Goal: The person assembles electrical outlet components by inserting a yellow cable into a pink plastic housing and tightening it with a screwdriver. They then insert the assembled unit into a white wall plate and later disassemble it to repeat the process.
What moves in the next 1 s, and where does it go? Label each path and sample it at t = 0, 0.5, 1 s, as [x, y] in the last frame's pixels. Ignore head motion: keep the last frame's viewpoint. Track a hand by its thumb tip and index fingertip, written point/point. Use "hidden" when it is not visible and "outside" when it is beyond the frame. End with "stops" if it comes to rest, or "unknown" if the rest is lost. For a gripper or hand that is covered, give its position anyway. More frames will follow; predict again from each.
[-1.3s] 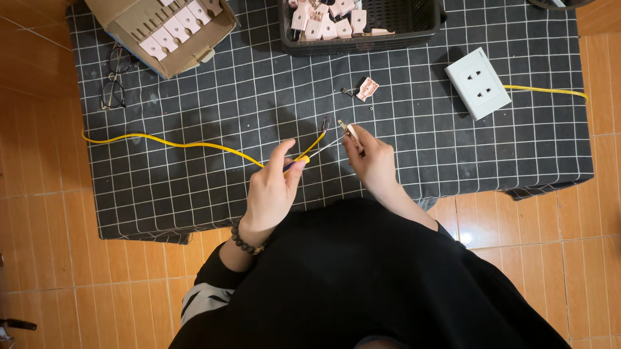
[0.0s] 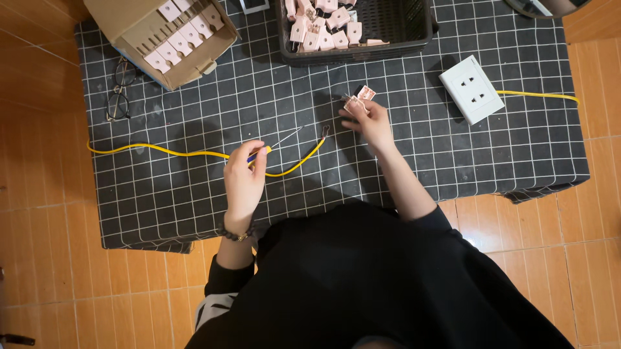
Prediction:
yellow-handled screwdriver: [271, 147] [278, 134] [277, 134]
pink plug housing half with metal prongs: [354, 105] [351, 100] [334, 129]
left hand: [264, 149]/[262, 143] [277, 136]/[276, 129] [320, 138]/[320, 119]
right hand: [348, 97]/[345, 100] [346, 89]/[341, 92] [333, 122]/[321, 124]

